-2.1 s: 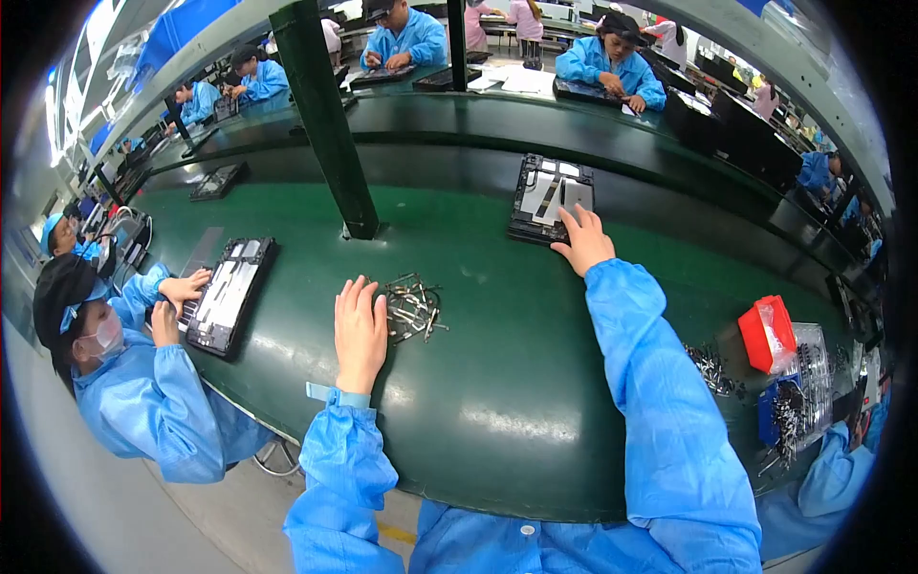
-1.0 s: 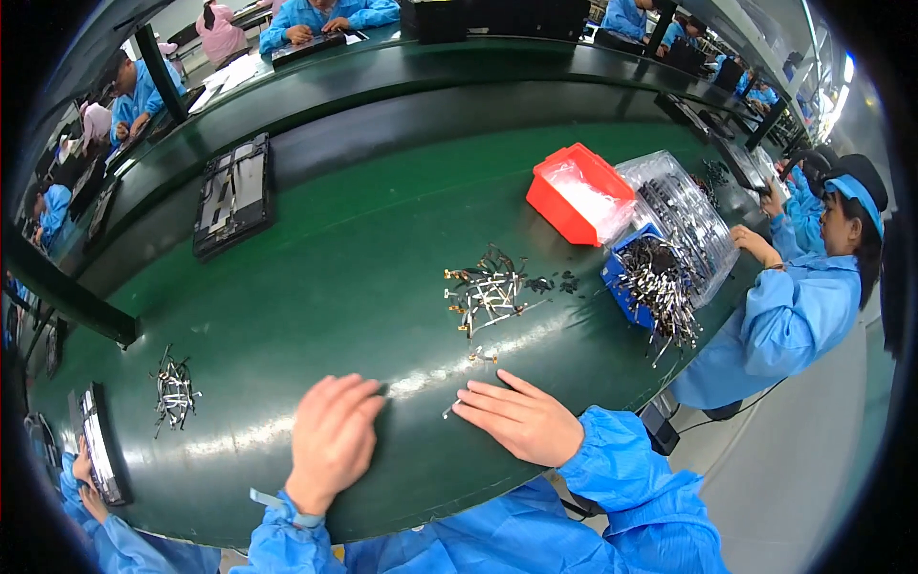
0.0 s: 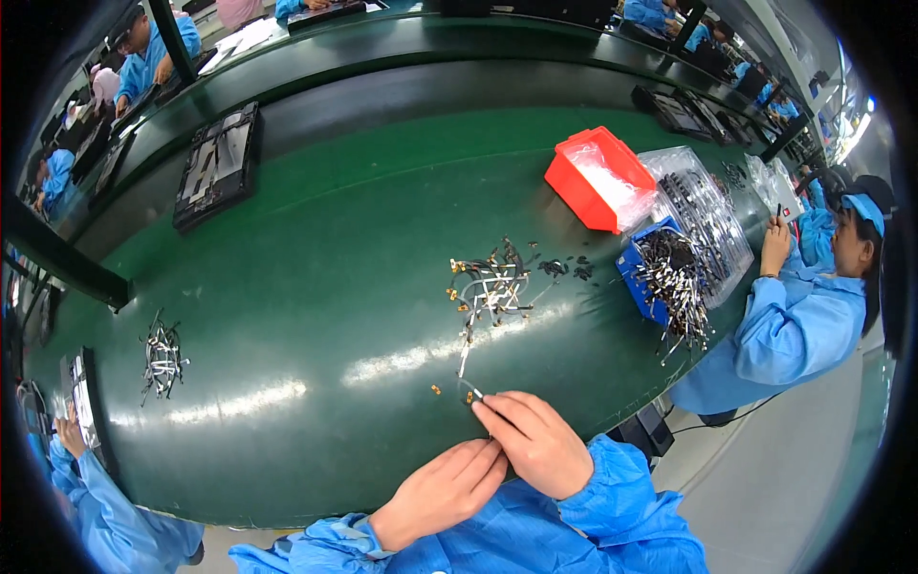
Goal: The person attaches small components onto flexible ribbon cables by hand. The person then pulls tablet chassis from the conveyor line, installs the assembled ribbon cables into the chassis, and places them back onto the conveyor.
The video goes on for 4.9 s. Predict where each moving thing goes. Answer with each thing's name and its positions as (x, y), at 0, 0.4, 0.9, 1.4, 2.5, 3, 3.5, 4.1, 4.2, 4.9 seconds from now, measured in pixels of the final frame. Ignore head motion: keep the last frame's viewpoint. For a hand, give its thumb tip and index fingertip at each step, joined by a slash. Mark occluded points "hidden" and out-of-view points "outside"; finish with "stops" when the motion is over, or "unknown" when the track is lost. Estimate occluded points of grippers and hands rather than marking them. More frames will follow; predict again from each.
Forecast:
thin ribbon cable: (463, 362) (463, 362) (462, 374) (401, 387) hidden (408, 405) (376, 425) (384, 422) (393, 415) (393, 415)
thin ribbon cable: hidden hidden hidden (390, 448) (407, 419) hidden hidden hidden hidden hidden
thin ribbon cable: (476, 399) (458, 434) (458, 434) (458, 434) (458, 434) (409, 425) (404, 445) stops
bunch of small black components: (564, 268) (564, 268) (564, 268) (564, 268) (564, 268) (545, 258) (417, 340) (413, 337) (413, 338) (429, 346)
left hand: (482, 479)/(498, 455) (439, 464)/(452, 447) (444, 461)/(445, 405) (374, 471)/(372, 439) (396, 429)/(401, 394) (430, 481)/(434, 453) (395, 490)/(388, 453) (387, 438)/(373, 400) (389, 442)/(376, 403) (394, 455)/(375, 422)
right hand: (503, 442)/(482, 403) (518, 403)/(491, 387) (517, 351)/(479, 330) (463, 388)/(440, 366) (595, 309)/(590, 291) (555, 264)/(554, 256) (445, 350)/(427, 336) (435, 345)/(422, 332) (433, 349)/(421, 336) (467, 400)/(454, 387)

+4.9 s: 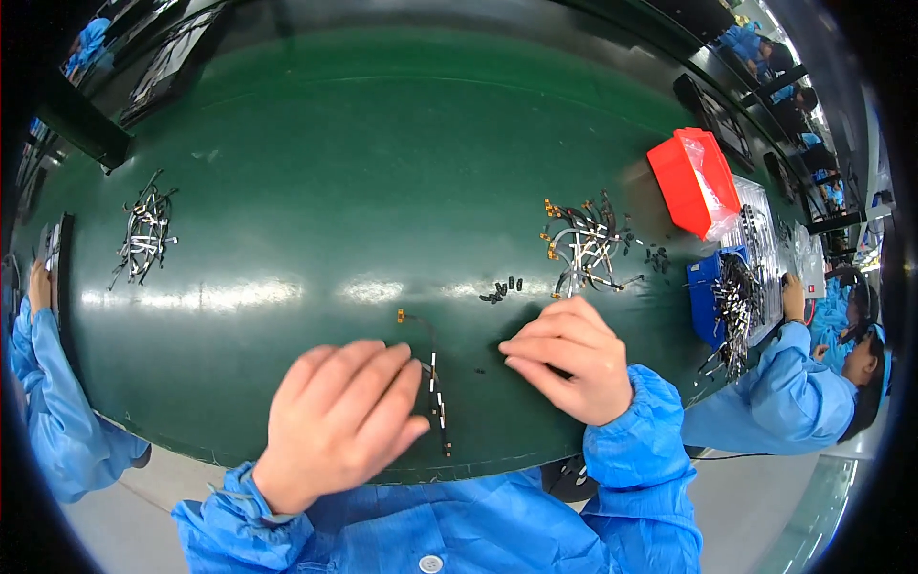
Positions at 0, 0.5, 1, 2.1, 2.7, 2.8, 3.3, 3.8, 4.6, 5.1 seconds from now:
thin ribbon cable: (433, 362) (444, 345) (457, 353) hidden hidden hidden (444, 365) stops
thin ribbon cable: hidden hidden hidden hidden hidden hidden (401, 367) (429, 359) stops
left hand: (420, 414)/(407, 369) (441, 411)/(436, 372) (448, 422)/(441, 385) (464, 435)/(453, 372) (465, 439)/(451, 377) (464, 439)/(452, 375) (402, 423)/(382, 364) (392, 379)/(390, 304) (423, 396)/(409, 335) (424, 408)/(411, 354)
right hand: (514, 362)/(510, 345) (490, 378)/(484, 365) (480, 360)/(499, 359) (473, 333)/(463, 319) (496, 362)/(461, 335) (484, 362)/(466, 328) (502, 304)/(497, 291) (521, 341)/(515, 321) (531, 328)/(535, 318) (533, 346)/(520, 331)

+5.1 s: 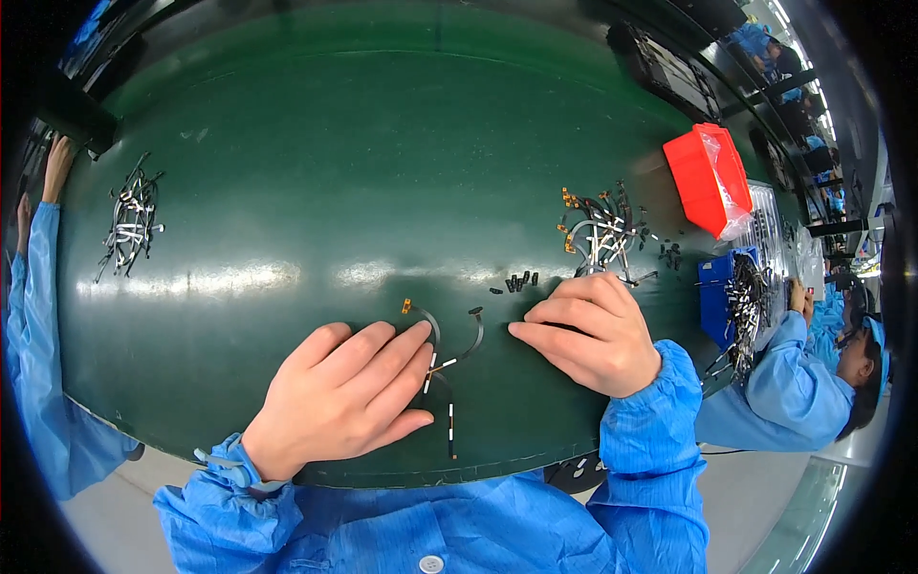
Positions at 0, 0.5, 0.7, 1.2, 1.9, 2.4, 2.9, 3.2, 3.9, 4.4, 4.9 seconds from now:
thin ribbon cable: (433, 359) (428, 369) hidden hidden hidden (429, 359) (427, 358) (438, 361) (424, 341) stops
thin ribbon cable: (450, 410) (450, 410) (450, 410) (450, 410) (450, 410) (450, 410) (449, 413) (440, 406) (475, 335) (444, 361) (441, 362)
left hand: (428, 408)/(415, 351) (436, 427)/(423, 342) (445, 440)/(432, 354) (444, 437)/(425, 362) (442, 431)/(429, 367) (364, 390)/(388, 365) (378, 345)/(416, 311) (384, 343)/(408, 314) (425, 396)/(443, 376) (426, 405)/(441, 381) (428, 406)/(445, 381)
right hand: (544, 342)/(531, 327) (452, 318)/(433, 299) (442, 319)/(425, 305) (454, 333)/(431, 314) (457, 355)/(445, 316) (510, 399)/(474, 369) (469, 431)/(439, 405) (454, 414)/(441, 380) (514, 301)/(515, 283) (467, 348)/(454, 335) (485, 356)/(458, 336)

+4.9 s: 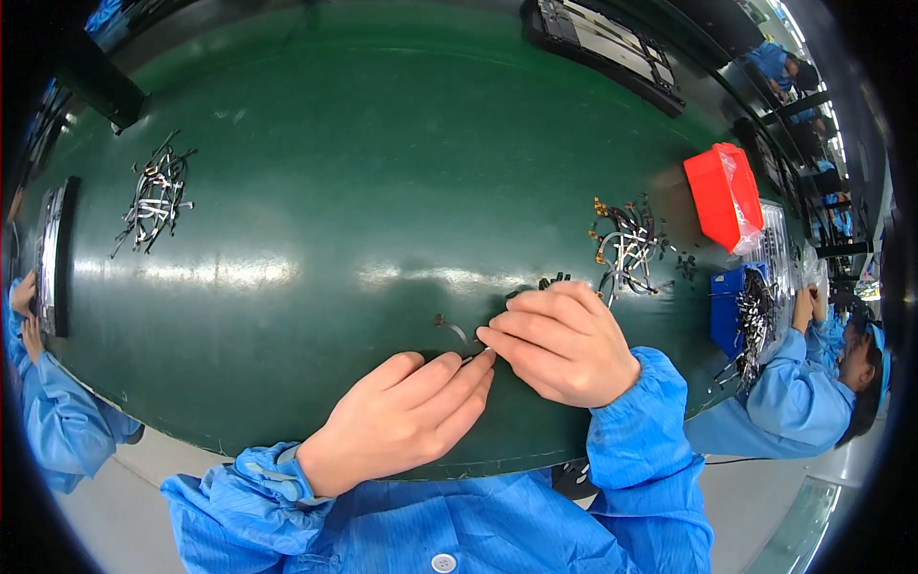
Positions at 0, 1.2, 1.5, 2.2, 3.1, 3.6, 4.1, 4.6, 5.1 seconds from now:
black tablet chassis: (605, 49) (605, 49) (605, 49) (605, 49) (605, 49) (605, 49) (605, 49) (492, 1) (392, 130)
thin ribbon cable: (475, 356) (565, 357) (533, 343) (520, 358) (496, 371) (532, 388) (515, 346) (491, 291) (460, 225)
left hand: (456, 400)/(475, 375) (420, 394)/(438, 301) (214, 224)/(220, 171) (444, 387)/(482, 345) (461, 416)/(489, 365) (456, 428)/(512, 404) (376, 47)/(407, 32) outside (446, 319)/(479, 300)
right hand: (514, 353)/(491, 332) (605, 307)/(610, 296) (569, 294)/(565, 280) (532, 296)/(528, 279) (500, 382)/(504, 370) (546, 388)/(559, 383) (724, 191)/(732, 192) (550, 48)/(570, 43) (493, 64)/(474, 15)

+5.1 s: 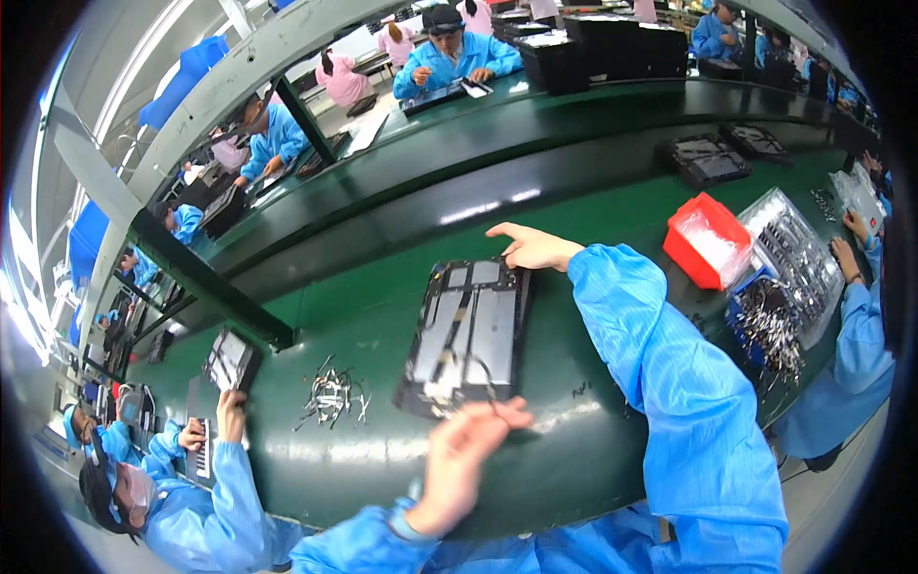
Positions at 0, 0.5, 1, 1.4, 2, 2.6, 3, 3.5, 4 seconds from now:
black tablet chassis: (466, 337) (466, 402) (482, 439) stops
thin ribbon cable: (488, 385) (454, 463) (493, 514) (462, 452) (460, 454) (459, 455) (458, 445) stops
left hand: (498, 424)/(513, 413) (427, 470)/(438, 468) (486, 545)/(496, 534) (439, 515)/(438, 497) (444, 490)/(449, 471) (447, 497)/(452, 488) (480, 494)/(479, 485) (465, 485)/(460, 460) (469, 482)/(465, 469)
right hand: (508, 267)/(483, 234) (514, 445)/(513, 382) (517, 518)/(479, 506) (464, 448)/(457, 440) (462, 449)/(453, 439) (461, 452)/(453, 444) (457, 434)/(449, 422) (458, 433)/(457, 427) (453, 423)/(455, 416)

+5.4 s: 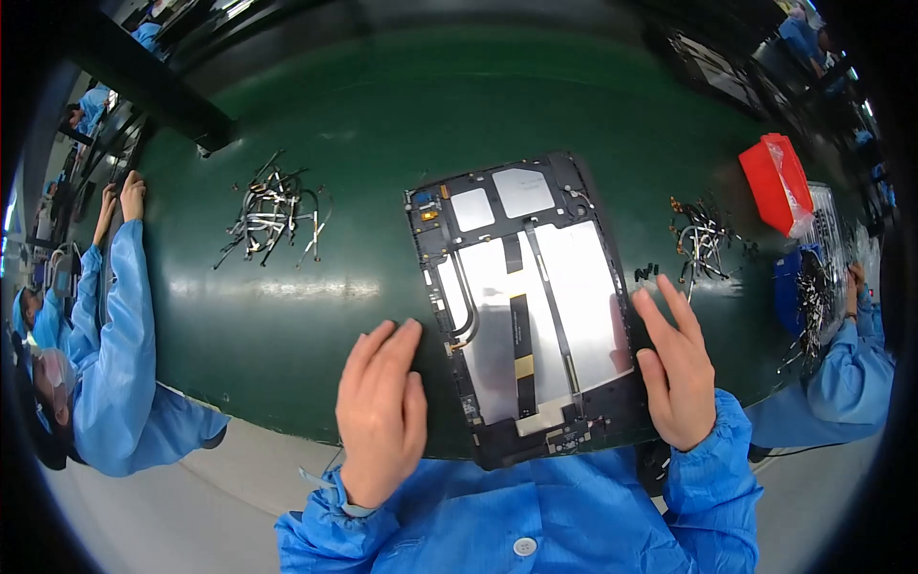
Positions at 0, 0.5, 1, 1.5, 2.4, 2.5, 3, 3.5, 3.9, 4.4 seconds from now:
black tablet chassis: (528, 309) (517, 280) (512, 100) (461, 23) outside stops
thin ribbon cable: hidden hidden hidden (276, 201) (513, 214) (556, 212) (549, 184) (552, 210) (563, 225) (602, 263)
left hand: (405, 380)/(395, 323) (433, 355)/(413, 302) (323, 202)/(314, 190) (344, 195)/(335, 194) (478, 174)/(479, 172) (530, 169)/(537, 160) (545, 235)/(559, 220) (554, 254)/(566, 230) (551, 256)/(570, 230) (581, 292)/(594, 285)
right hand: (642, 354)/(642, 295) (645, 388)/(688, 285) (601, 102)/(590, 65) (513, 43)/(518, 15) (527, 231)/(513, 203) (545, 217)/(538, 216) (595, 217)/(606, 169) (572, 233)/(567, 208) (585, 227)/(577, 215) (787, 189)/(790, 186)

